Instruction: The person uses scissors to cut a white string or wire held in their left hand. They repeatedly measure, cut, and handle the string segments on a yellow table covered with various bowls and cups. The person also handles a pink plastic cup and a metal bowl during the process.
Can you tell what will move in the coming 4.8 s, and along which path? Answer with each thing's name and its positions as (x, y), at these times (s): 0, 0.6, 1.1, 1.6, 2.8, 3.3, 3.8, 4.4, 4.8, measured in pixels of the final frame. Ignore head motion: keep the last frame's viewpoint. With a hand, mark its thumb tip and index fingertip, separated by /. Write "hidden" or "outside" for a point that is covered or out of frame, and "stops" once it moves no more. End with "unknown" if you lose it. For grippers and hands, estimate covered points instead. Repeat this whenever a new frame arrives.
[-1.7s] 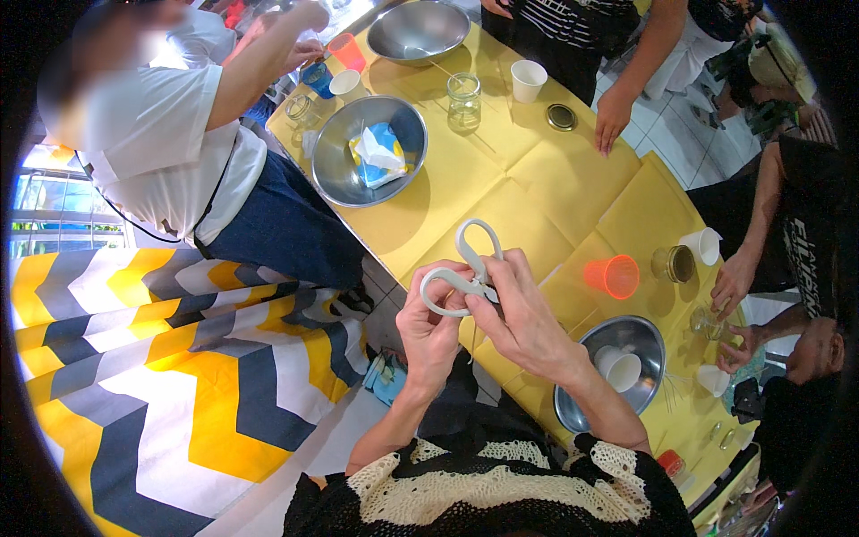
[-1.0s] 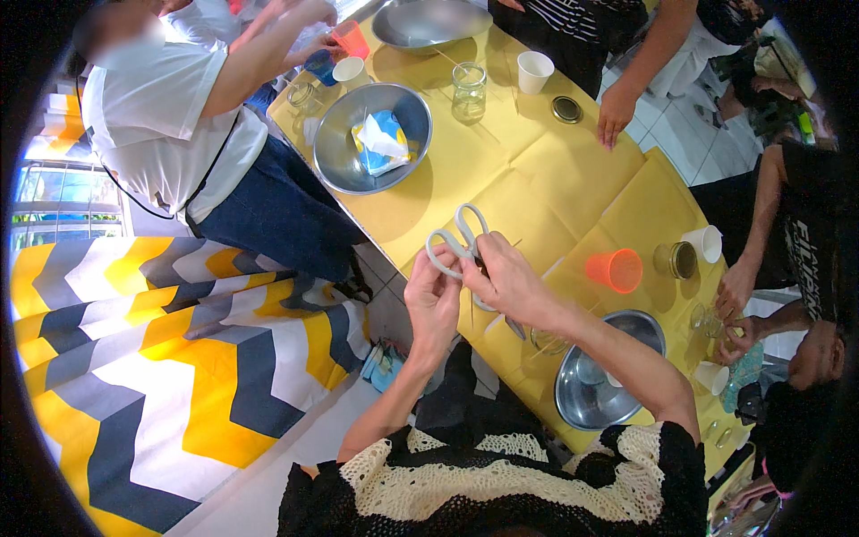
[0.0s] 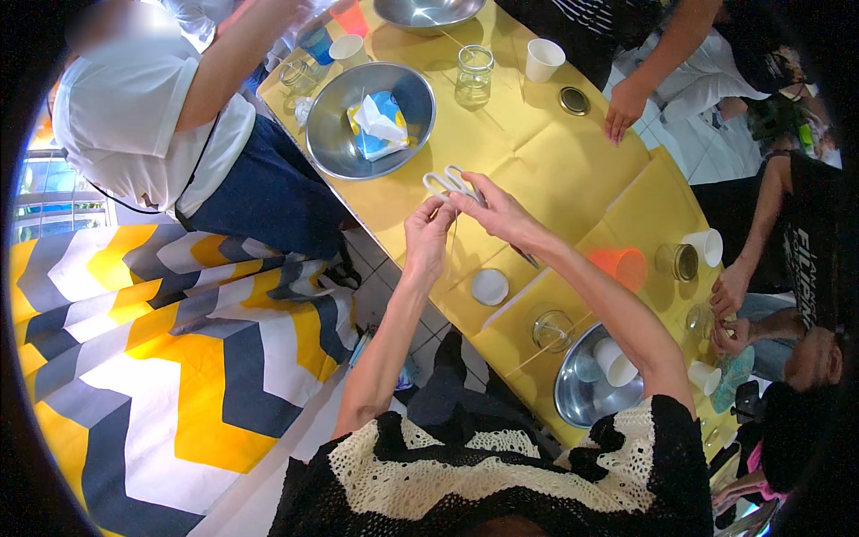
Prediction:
scissors with light gray handles: (479, 209) (475, 207) (490, 164) (475, 147) hidden hidden hidden hidden hidden
white candle wick with metal tab: (454, 242) (450, 242) (445, 243) (445, 235) hidden (600, 443) (592, 463) (630, 433) (644, 441)
left hand: (450, 205)/(453, 196) (458, 211)/(458, 200) (432, 204)/(435, 198) (433, 201)/(439, 190) (610, 433)/(625, 435) (601, 435)/(612, 432) (620, 435)/(639, 422) (648, 441)/(656, 431) (668, 443)/(668, 434)
right hand: (452, 201)/(461, 186) (452, 209)/(459, 212) (460, 178)/(487, 149) (456, 153)/(464, 126) (629, 434)/(624, 423) (612, 437)/(609, 430) (642, 428)/(631, 422) (658, 447)/(649, 443) (669, 451)/(664, 442)

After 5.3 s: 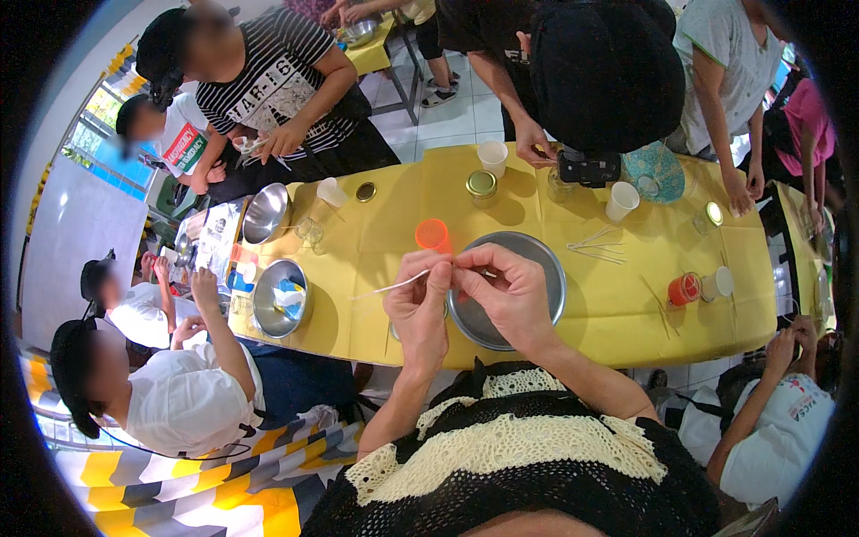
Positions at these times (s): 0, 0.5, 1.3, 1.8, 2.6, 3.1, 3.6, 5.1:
white candle wick with metal tab: (400, 283) (426, 285) (419, 293) (395, 269) (403, 208) (410, 207) (421, 212) (424, 171)
left hand: (443, 268)/(448, 265) (452, 274)/(460, 275) (464, 281)/(467, 270) (463, 275)/(461, 262) (430, 265)/(443, 262) (432, 270)/(445, 268) (441, 270)/(451, 271) (422, 253)/(443, 240)
right hand: (460, 276)/(456, 267) (477, 286)/(479, 273) (476, 285)/(481, 275) (434, 282)/(423, 261) (406, 225)/(409, 220) (394, 187)/(398, 189) (389, 157)/(393, 159) (429, 216)/(436, 223)

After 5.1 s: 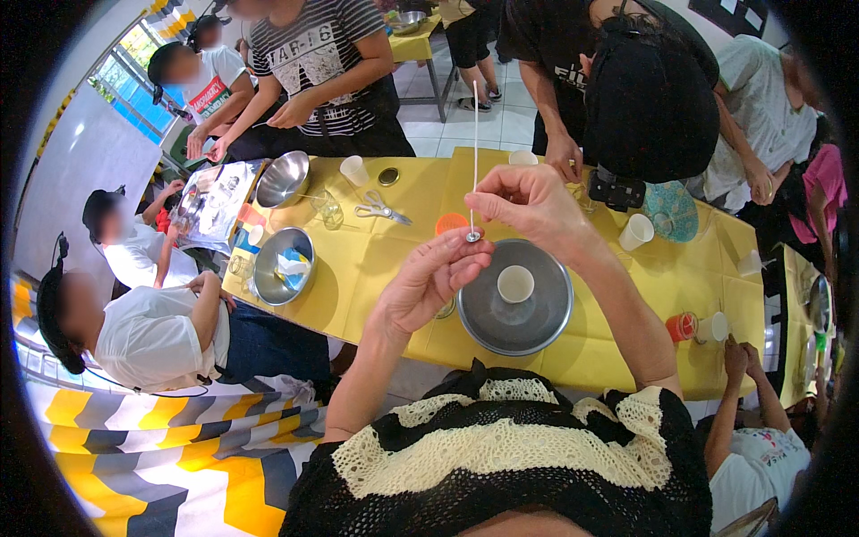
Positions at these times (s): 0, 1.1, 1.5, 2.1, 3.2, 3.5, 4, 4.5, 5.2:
white candle wick with metal tab: (475, 158) (474, 158) (483, 154) (470, 156) (409, 213) (401, 209) (413, 218) (430, 241) (424, 218)
left hand: (455, 238)/(477, 229) (451, 230)/(479, 229) (450, 228)/(473, 221) (464, 234)/(472, 223) (445, 228)/(454, 223) (437, 229)/(447, 227) (429, 234)/(446, 224) (442, 249)/(454, 244) (434, 236)/(448, 233)
right hand: (474, 201)/(478, 210) (471, 198)/(480, 207) (476, 197)/(483, 202) (474, 208)/(478, 200) (469, 241)/(467, 218) (459, 245)/(458, 223) (460, 249)/(449, 230) (485, 261)/(457, 246) (459, 239)/(456, 227)

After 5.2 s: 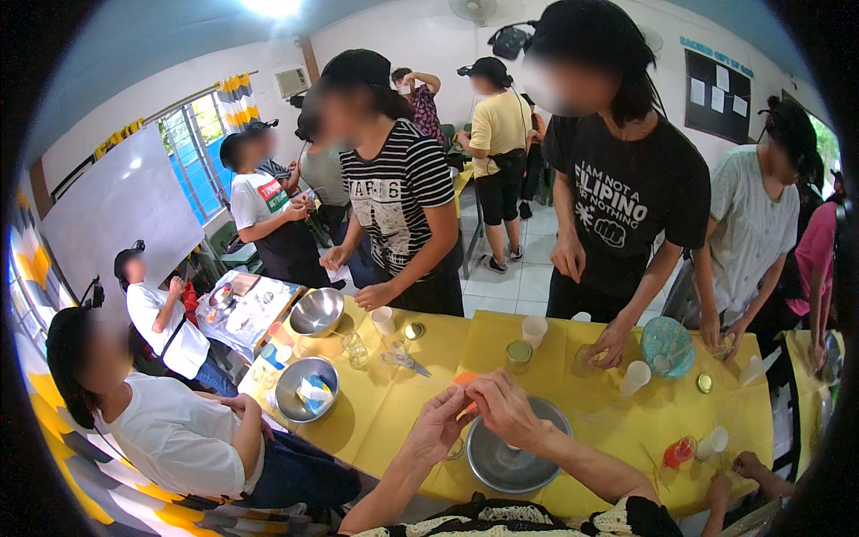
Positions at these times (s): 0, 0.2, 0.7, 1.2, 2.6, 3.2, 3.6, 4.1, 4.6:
white candle wick with metal tab: (450, 380) (442, 378) (450, 369) (467, 380) (468, 379) (492, 381) (498, 375) (495, 388) (529, 355)
left hand: (456, 394)/(467, 392) (455, 391)/(467, 386) (457, 379)/(470, 377) (475, 391)/(492, 389) (475, 393)/(489, 389) (493, 390)/(506, 390) (499, 384)/(509, 383) (510, 387)/(520, 391) (540, 371)/(552, 355)
right hand: (476, 397)/(475, 389) (470, 391)/(475, 388) (497, 386)/(494, 375) (514, 408)/(504, 395) (527, 389)/(531, 377) (529, 406)/(520, 396) (538, 399)/(529, 392) (540, 401)/(538, 394) (564, 379)/(569, 370)

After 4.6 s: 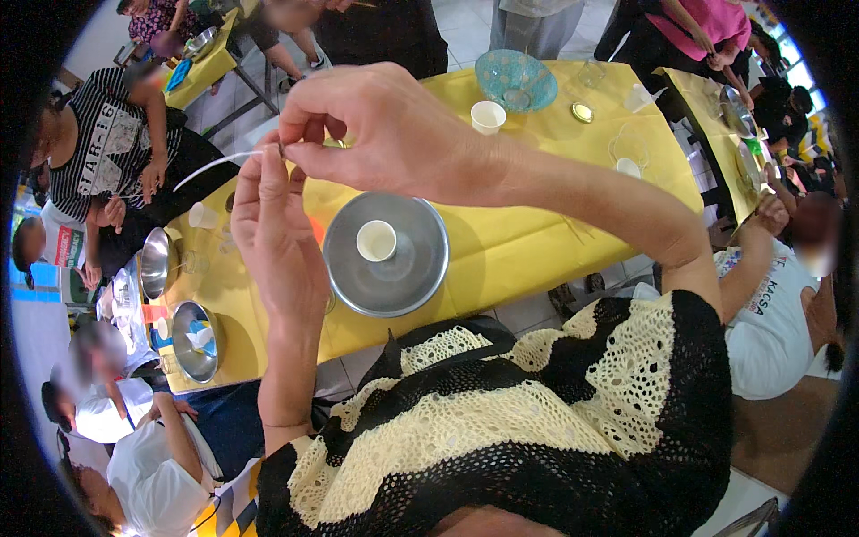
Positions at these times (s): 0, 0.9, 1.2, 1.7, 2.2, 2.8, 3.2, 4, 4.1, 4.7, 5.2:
white candle wick with metal tab: (223, 160) (169, 269) (185, 272) (213, 224) (249, 218) (268, 245) (269, 277) (216, 289) (211, 294) (211, 307) (198, 300)
left hand: (264, 167)/(277, 133) (227, 233)/(232, 232) (237, 233)/(240, 224) (235, 229)/(252, 213) (268, 224)/(284, 217) (283, 260)/(295, 240) (288, 290)/(299, 274) (234, 298)/(243, 288) (230, 297)/(237, 287) (214, 317)/(222, 307) (202, 310)/(209, 298)
right hand: (300, 155)/(301, 137) (239, 226)/(237, 213) (245, 225)/(249, 227) (278, 221)/(245, 206) (315, 230)/(282, 208) (301, 248)/(299, 235) (331, 280)/(294, 264) (254, 290)/(237, 287) (243, 289)/(231, 286) unknown

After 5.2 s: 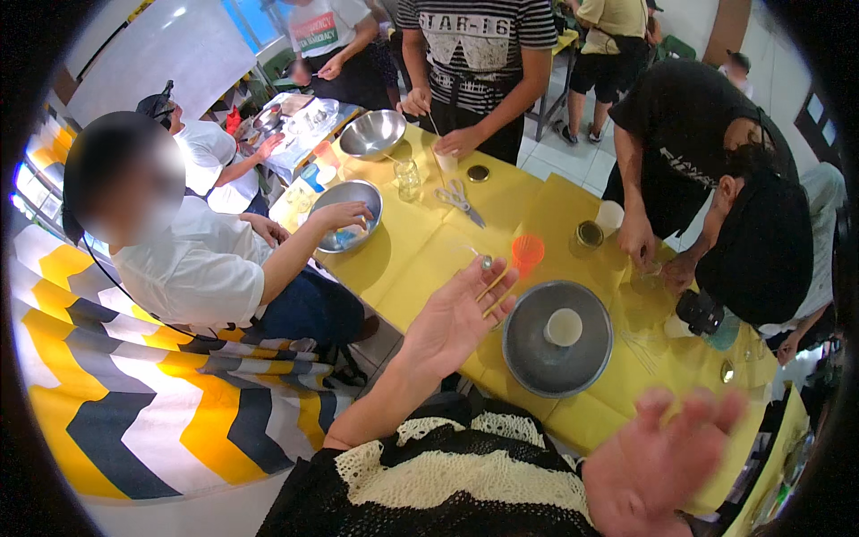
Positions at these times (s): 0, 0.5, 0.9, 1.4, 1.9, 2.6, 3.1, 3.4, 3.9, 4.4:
scissors with light gray handles: (463, 204) (463, 204) (463, 204) (463, 204) (463, 204) (463, 204) (452, 204) (458, 210) (468, 210) (442, 236)
white candle wick with metal tab: (476, 252) (450, 251) (440, 255) (447, 262) (454, 267) (447, 278) (342, 264) (332, 259) (334, 248) (349, 235)
left hand: (474, 263)/(485, 261) (480, 284)/(489, 284) (489, 297)/(487, 295) (505, 311)/(504, 307) (518, 316)/(514, 308) (482, 316)/(486, 317) (373, 282)/(378, 285) (357, 274)/(360, 277) (358, 264)/(363, 267) (369, 262)/(372, 263)
right hand: (596, 485)/(659, 441) (508, 304)/(516, 290) (500, 305)/(509, 293) (513, 317)/(521, 309) (528, 311)/(527, 312) (540, 303)/(539, 297) (455, 220)/(463, 217) (455, 215)/(468, 205) (465, 212)/(474, 215) (442, 250)/(447, 242)

